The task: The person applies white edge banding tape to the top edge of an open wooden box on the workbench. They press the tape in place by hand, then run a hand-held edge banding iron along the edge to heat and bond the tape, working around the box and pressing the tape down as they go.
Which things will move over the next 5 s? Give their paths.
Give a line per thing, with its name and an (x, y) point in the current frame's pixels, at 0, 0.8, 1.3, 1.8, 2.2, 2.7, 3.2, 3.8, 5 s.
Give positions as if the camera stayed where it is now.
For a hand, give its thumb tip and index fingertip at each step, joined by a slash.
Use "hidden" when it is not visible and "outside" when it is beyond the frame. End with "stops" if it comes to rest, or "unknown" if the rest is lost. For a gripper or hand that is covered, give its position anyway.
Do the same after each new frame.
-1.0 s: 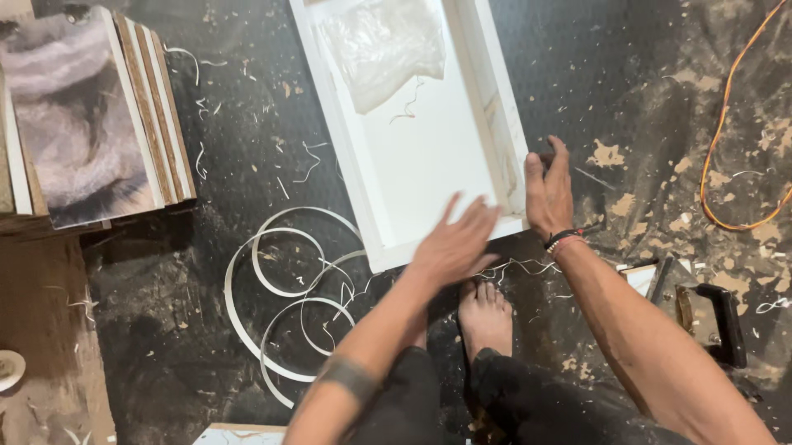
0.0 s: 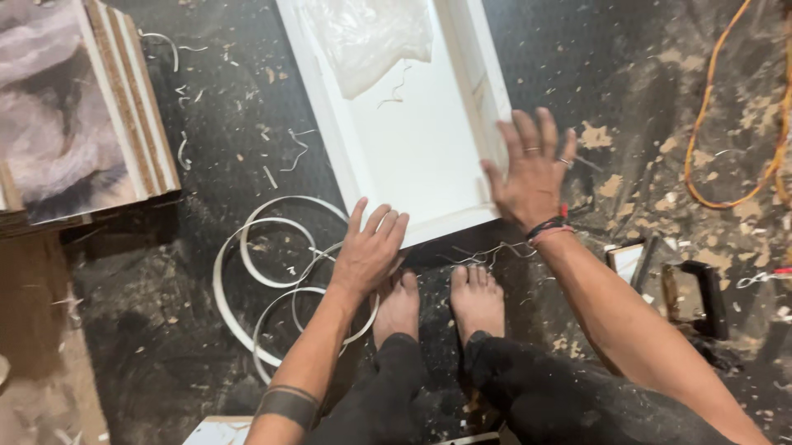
left hand: (400, 252)/(403, 215) (405, 248)/(406, 215) (402, 247)/(407, 206) (397, 237)/(410, 210) (398, 240)/(409, 212) (399, 241)/(408, 217) (397, 241)/(406, 212) (401, 248)/(402, 221) (459, 243)/(474, 205)
right hand: (481, 163)/(500, 124) (544, 193)/(539, 187) (532, 185)/(533, 187) (540, 187)/(546, 189) (531, 191)/(545, 188) (530, 208)/(524, 206) (488, 172)/(500, 129) (410, 248)/(404, 199) (475, 193)/(483, 150)

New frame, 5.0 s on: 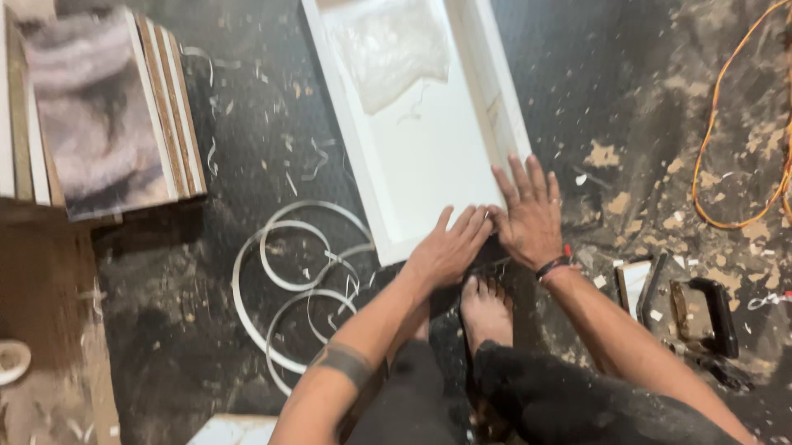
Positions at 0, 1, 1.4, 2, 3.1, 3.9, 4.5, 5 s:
white open wooden box: (413, 99) (413, 99) (413, 99) (413, 99) (413, 99) (413, 99) (422, 85) (421, 86)
left hand: (470, 255)/(485, 218) (403, 263)/(421, 224) (406, 256)/(420, 224) (405, 257)/(420, 214) (421, 222)/(427, 202) (400, 257)/(415, 224) (413, 247)/(419, 213) (392, 219)/(349, 195)
right hand: (487, 206)/(495, 165) (483, 209)/(493, 166) (423, 242)/(423, 202) (454, 220)/(464, 209) (441, 217)/(436, 180) (486, 226)/(485, 207) (529, 178)/(519, 175) (530, 182)/(527, 174)

